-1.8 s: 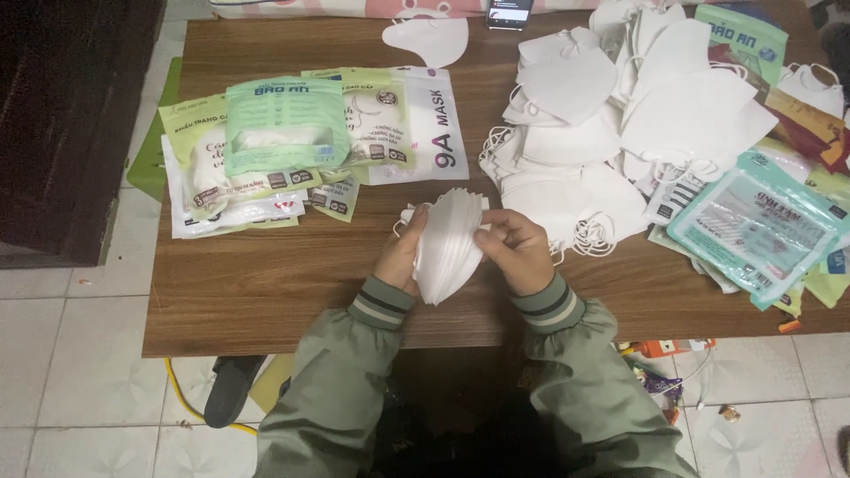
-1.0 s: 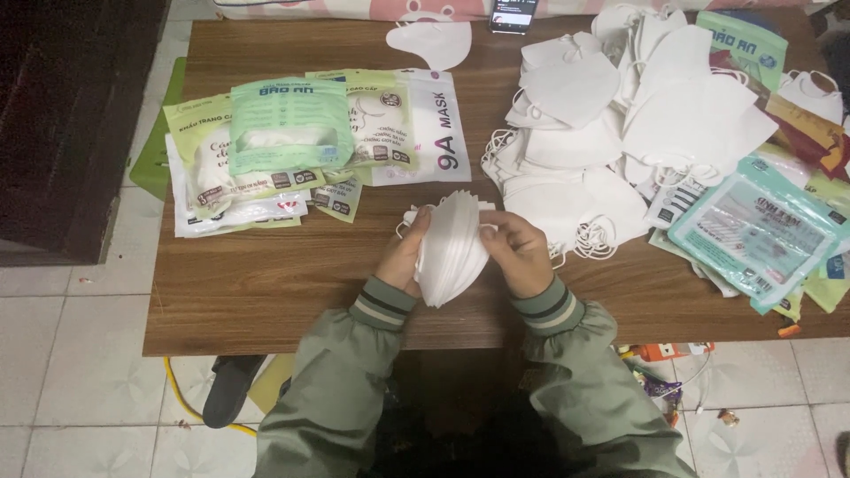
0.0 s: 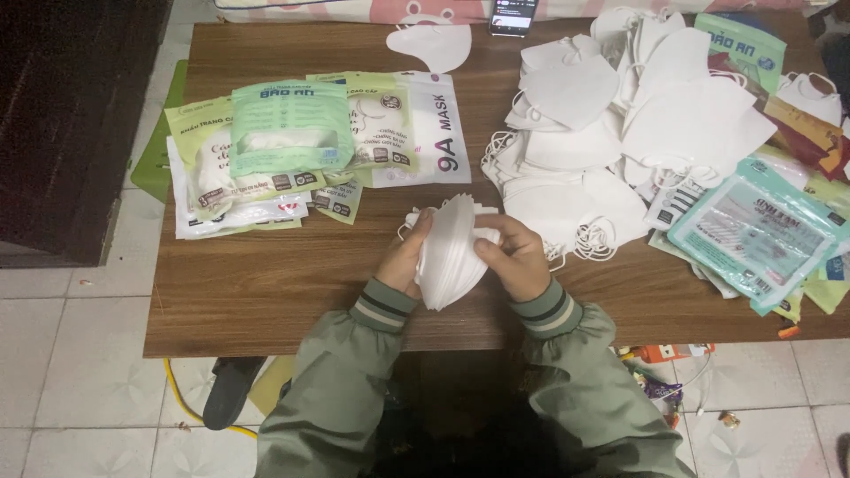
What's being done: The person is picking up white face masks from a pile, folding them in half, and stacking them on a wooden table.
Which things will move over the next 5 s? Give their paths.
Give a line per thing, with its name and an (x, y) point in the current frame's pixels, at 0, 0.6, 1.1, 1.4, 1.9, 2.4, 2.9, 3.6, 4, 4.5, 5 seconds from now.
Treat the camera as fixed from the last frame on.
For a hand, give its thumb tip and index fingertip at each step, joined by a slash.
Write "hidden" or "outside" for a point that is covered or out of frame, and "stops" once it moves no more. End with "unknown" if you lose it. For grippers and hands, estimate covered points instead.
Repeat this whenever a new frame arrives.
left hand: (431, 212)/(450, 223) (434, 210)/(449, 221) (429, 213)/(447, 221) (432, 208)/(443, 223) (430, 209)/(439, 226) stops
right hand: (476, 239)/(475, 216) (471, 245)/(474, 216) (474, 243)/(473, 216) (478, 243)/(474, 219) (473, 241)/(490, 194) (467, 250)/(473, 214) (464, 257)/(471, 214) (471, 248)/(470, 218) stops

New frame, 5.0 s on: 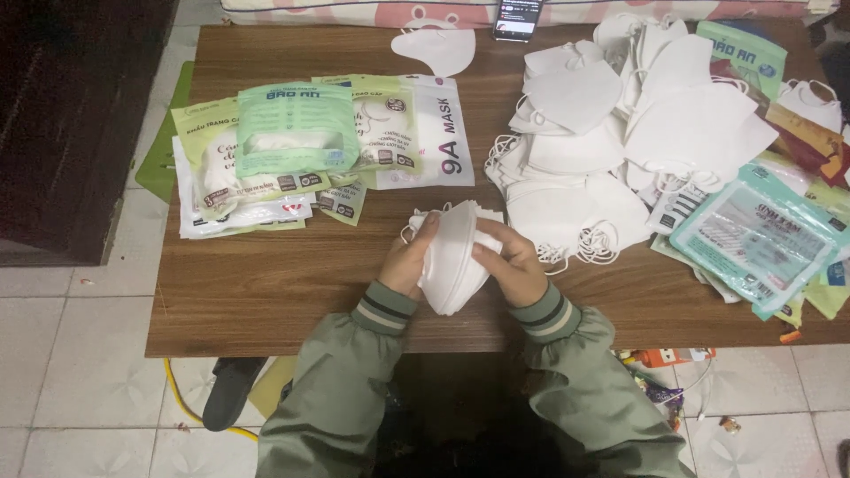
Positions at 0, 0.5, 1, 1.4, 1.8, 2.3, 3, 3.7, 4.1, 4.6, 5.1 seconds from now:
stack of white face masks: (454, 255) (455, 254) (459, 269) (472, 262) (466, 255) (455, 260) (359, 270) (350, 305) (319, 276) (465, 240) (526, 235)
teal plastic mask pouch: (760, 238) (760, 238) (760, 238) (760, 238) (760, 238) (760, 238) (771, 237) (678, 240) (443, 274) (427, 298) (420, 276)
left hand: (435, 214)/(439, 228) (434, 217)/(438, 231) (463, 238)/(444, 221) (463, 281)/(439, 203) (475, 296)/(466, 236) (458, 283)/(439, 247) (375, 296)/(358, 258) (373, 325)/(359, 299) (346, 297)/(306, 271) (480, 298)/(469, 257) (491, 281)/(464, 253)
right hand: (472, 248)/(471, 221) (470, 253)/(474, 218) (463, 270)/(478, 222) (476, 283)/(487, 255) (471, 276)/(481, 249) (470, 275)/(485, 245) (736, 301)/(748, 272) (653, 277)/(661, 256) (389, 272)/(387, 246) (464, 230)/(492, 216) (521, 233)/(529, 215)

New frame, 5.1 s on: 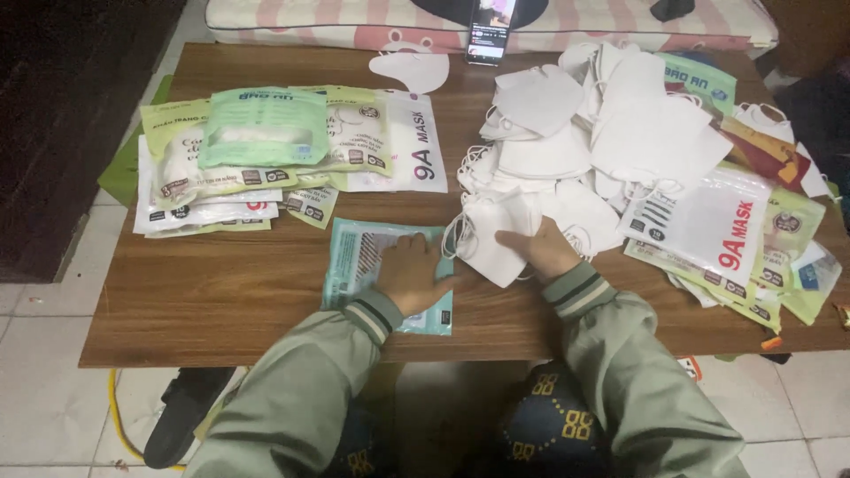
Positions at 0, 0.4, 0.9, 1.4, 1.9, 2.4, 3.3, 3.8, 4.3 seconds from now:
stack of white face masks: (497, 235) (509, 234) (447, 264) (444, 275) (439, 283) (443, 286) (405, 274) (433, 286) (439, 290)
teal plastic mask pouch: (388, 276) (370, 270) (386, 287) (381, 284) (378, 275) (369, 278) (385, 258) (437, 286) (452, 286)
left hand: (460, 280)/(434, 254) (421, 266)/(418, 260) (446, 269)/(428, 252) (409, 255)/(409, 255) (415, 259)/(415, 253) (420, 268)/(420, 266) (451, 282)/(443, 279) (453, 308)/(450, 272) (425, 275)/(423, 263)
right hand: (490, 230)/(499, 217) (498, 232)/(505, 211) (438, 256)/(443, 235) (439, 273)/(443, 252) (422, 288)/(449, 257) (421, 275)/(442, 260) (426, 281)/(417, 280) (439, 275)/(430, 271) (473, 251)/(465, 239)

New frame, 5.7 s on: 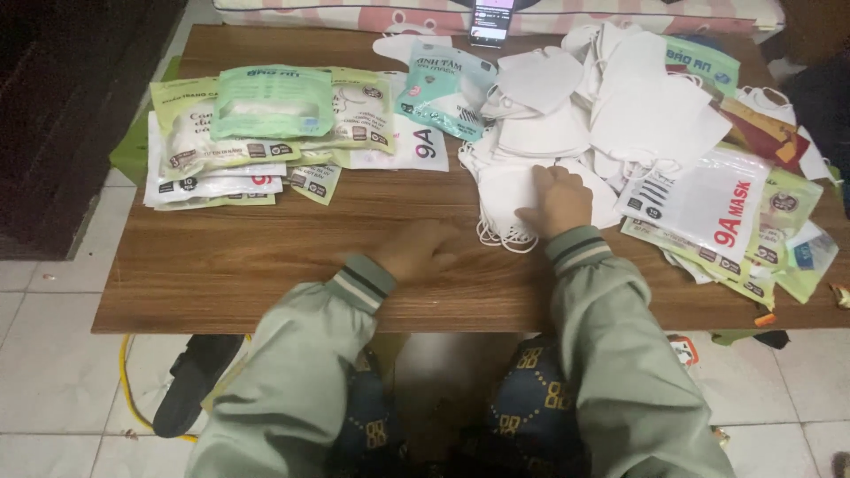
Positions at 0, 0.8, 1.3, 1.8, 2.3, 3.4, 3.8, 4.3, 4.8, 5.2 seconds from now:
white face mask: (513, 197) (504, 199) (442, 213) (440, 213) (436, 218) (430, 219) (416, 222) hidden hidden hidden
white face mask: hidden hidden hidden (505, 198) (506, 196) (500, 198) (461, 226) (446, 232) (442, 227) (440, 228)
left hand: (458, 259)/(461, 238) (431, 216)/(429, 211) (419, 193)/(429, 191) (412, 190)/(422, 188) (413, 196)/(420, 195) (405, 201)/(415, 201) (418, 202)/(426, 201) (426, 209)/(434, 207) (418, 207)/(426, 207) (416, 205)/(427, 205)
right hand: (522, 211)/(536, 171) (538, 174)/(533, 168) (491, 197)/(491, 189) (516, 209)/(521, 183) (518, 209)/(521, 175) (523, 177)/(515, 174) (481, 198)/(472, 194) (465, 208)/(460, 204) (520, 203)/(521, 179) (516, 206)/(519, 190)

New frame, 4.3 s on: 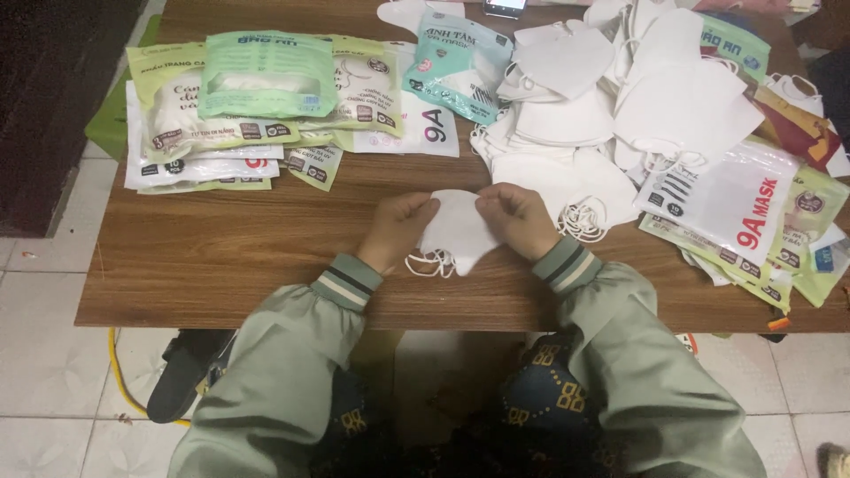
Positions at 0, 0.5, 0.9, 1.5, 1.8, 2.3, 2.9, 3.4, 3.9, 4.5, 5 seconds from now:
white face mask: (458, 227) (454, 221) (452, 223) (434, 214) hidden hidden hidden hidden hidden hidden hidden
white face mask: (529, 177) (529, 177) (519, 191) (484, 225) (460, 228) (450, 221) stops
white face mask: hidden hidden hidden hidden (522, 179) (522, 179) (522, 179) (515, 192) stops
left hand: (439, 203)/(446, 199) (430, 199)/(437, 199) (428, 198)/(439, 198) (423, 193)/(432, 189) (436, 197)/(441, 194) (430, 198)/(435, 191) stops
right hand: (480, 202)/(474, 197) (536, 196)/(537, 170) (531, 198)/(535, 181) (502, 197)/(499, 189) (473, 205)/(473, 202) (490, 201)/(492, 188) (534, 201)/(545, 171) (533, 196)/(540, 170) (539, 178)/(536, 165) (537, 185)/(539, 166) (533, 199)/(534, 171)

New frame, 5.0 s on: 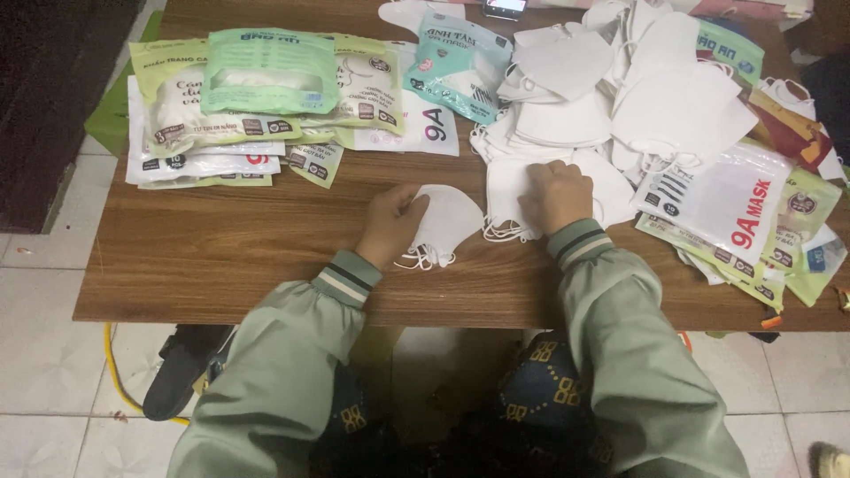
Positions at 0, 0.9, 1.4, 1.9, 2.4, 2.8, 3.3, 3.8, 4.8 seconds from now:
white face mask: (446, 219) (446, 220) (445, 219) (430, 214) hidden hidden hidden hidden hidden
white face mask: (513, 194) (517, 195) (513, 197) (482, 216) (461, 230) (464, 228) (452, 222) (444, 225) (443, 225)
white face mask: hidden hidden hidden hidden (527, 179) (527, 179) (517, 194) (511, 202) (509, 204)
left hand: (425, 196)/(434, 190) (425, 197)/(433, 191) (424, 196)/(431, 190) (425, 194)/(431, 189) (439, 201)/(443, 195) (447, 212)/(452, 184) (431, 210)/(444, 205) stops
right hand: (531, 201)/(533, 173) (534, 197)/(536, 174) (539, 181)/(538, 178) (507, 184)/(510, 176) (470, 204)/(472, 196) (463, 217)/(467, 204) (526, 197)/(539, 164) (539, 196)/(539, 172) (519, 205)/(526, 180)

